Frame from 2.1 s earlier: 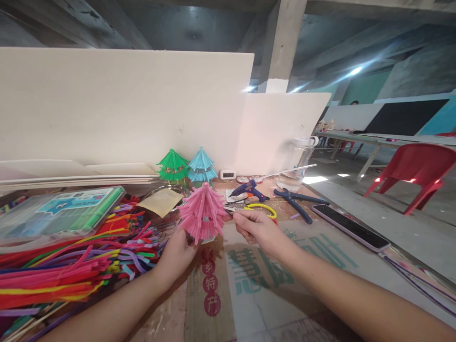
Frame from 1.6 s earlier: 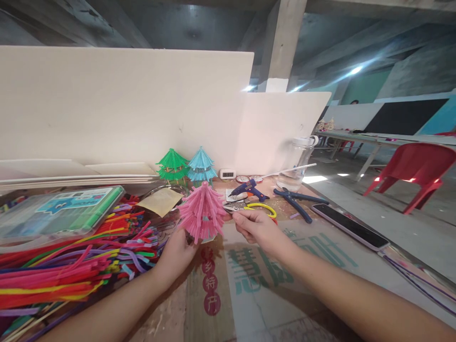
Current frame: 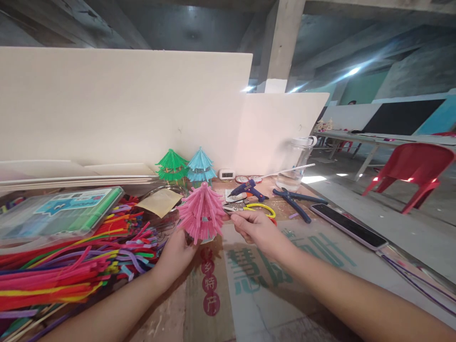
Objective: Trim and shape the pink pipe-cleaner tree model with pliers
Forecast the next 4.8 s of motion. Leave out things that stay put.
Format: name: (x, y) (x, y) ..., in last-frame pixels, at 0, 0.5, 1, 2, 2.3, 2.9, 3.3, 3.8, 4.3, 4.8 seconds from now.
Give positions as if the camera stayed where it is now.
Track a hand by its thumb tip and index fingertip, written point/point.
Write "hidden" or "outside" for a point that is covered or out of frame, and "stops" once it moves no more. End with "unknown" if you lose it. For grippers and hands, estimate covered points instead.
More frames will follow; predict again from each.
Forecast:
left hand: (202, 232)/(206, 229) (201, 233)/(204, 231) (201, 233)/(205, 228) (201, 233)/(206, 227) (201, 233)/(205, 228) (201, 229)/(202, 226) (200, 233)/(202, 229) (201, 232)/(204, 228) (199, 232)/(200, 236) (199, 232)/(200, 226)

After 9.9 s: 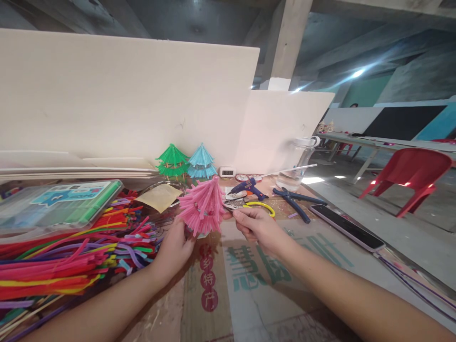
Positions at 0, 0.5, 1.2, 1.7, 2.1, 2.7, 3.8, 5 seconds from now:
pink pipe-cleaner tree model: (202, 209) (201, 208) (202, 208) (200, 206) (200, 205) (209, 204) (215, 204) (220, 205)
small metal snips: (232, 210) (232, 209) (232, 209) (233, 211) (232, 211) (238, 218) (238, 221) (237, 217)
left hand: (197, 227)/(199, 221) (198, 226)/(198, 220) (198, 227)/(198, 221) (196, 225)/(195, 219) (196, 223)/(196, 215) (197, 226)/(195, 221) (197, 223)/(199, 204) (201, 227)/(203, 208)
right hand: (231, 210)/(229, 222) (232, 209)/(233, 223) (232, 209)/(231, 222) (231, 213)/(235, 227) (231, 216)/(227, 213) (240, 217)/(232, 229) (237, 218)/(236, 229) (236, 218)/(243, 230)

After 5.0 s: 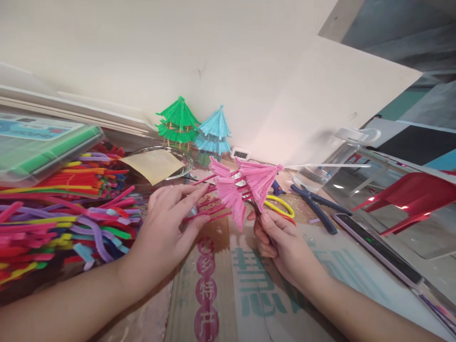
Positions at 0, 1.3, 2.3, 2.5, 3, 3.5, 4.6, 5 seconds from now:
pink pipe-cleaner tree model: (237, 188) (208, 178) (207, 198) (207, 203) (215, 217) (210, 195) (215, 200) (216, 203)
small metal snips: (256, 210) (263, 211) (286, 218) (312, 217) (325, 235) (304, 227) (282, 217) (278, 215)
left hand: (204, 213)/(211, 189) (196, 201)/(196, 190) unknown
right hand: (259, 212)/(259, 228) (262, 216)/(252, 216) (265, 214)/(266, 223) (289, 216)/(277, 224) (324, 251)/(305, 273) (282, 227)/(276, 248) (297, 226)/(278, 204) (292, 226)/(275, 206)

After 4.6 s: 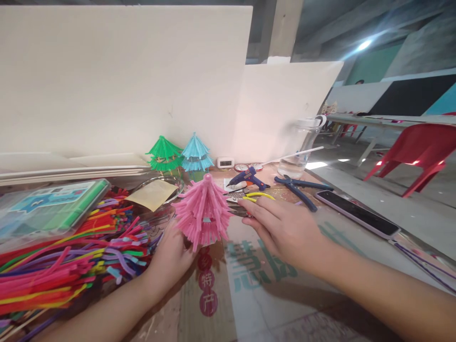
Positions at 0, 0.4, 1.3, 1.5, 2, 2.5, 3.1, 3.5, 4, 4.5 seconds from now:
small metal snips: (241, 214) (239, 213) (239, 213) (239, 213) (239, 213) (225, 251) (222, 250) (222, 250) (218, 250) (223, 256)
left hand: (200, 233)/(204, 231) (201, 235)/(204, 237) (200, 234)/(201, 238) (201, 234)/(202, 238) (201, 234)/(202, 240) (203, 228)/(202, 224) (200, 227)/(188, 207) (204, 230)/(202, 219) (204, 230)/(201, 221) (204, 230)/(199, 227)
right hand: (247, 218)/(240, 205) (246, 218)/(239, 207) (247, 218)/(239, 208) (246, 219)/(239, 209) (247, 217)/(240, 208) (233, 252)/(222, 240) (227, 251)/(219, 243) (227, 253)/(219, 247) (221, 254)/(215, 246) (223, 259)/(217, 250)

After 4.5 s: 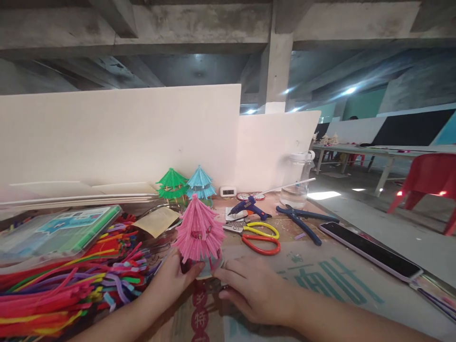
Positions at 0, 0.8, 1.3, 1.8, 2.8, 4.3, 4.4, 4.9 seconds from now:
small metal snips: (220, 286) (226, 282) (227, 283) (235, 237) (238, 231) (233, 234) stops
left hand: (203, 257)/(200, 254) (204, 259)/(201, 249) (203, 254)/(201, 242) unknown
right hand: (220, 290)/(214, 279) (224, 286)/(218, 276) (224, 287)/(219, 276) (245, 247)/(235, 233) (247, 232)/(239, 226) (232, 235)/(237, 252) (233, 235)/(238, 252) (231, 237)/(247, 253)

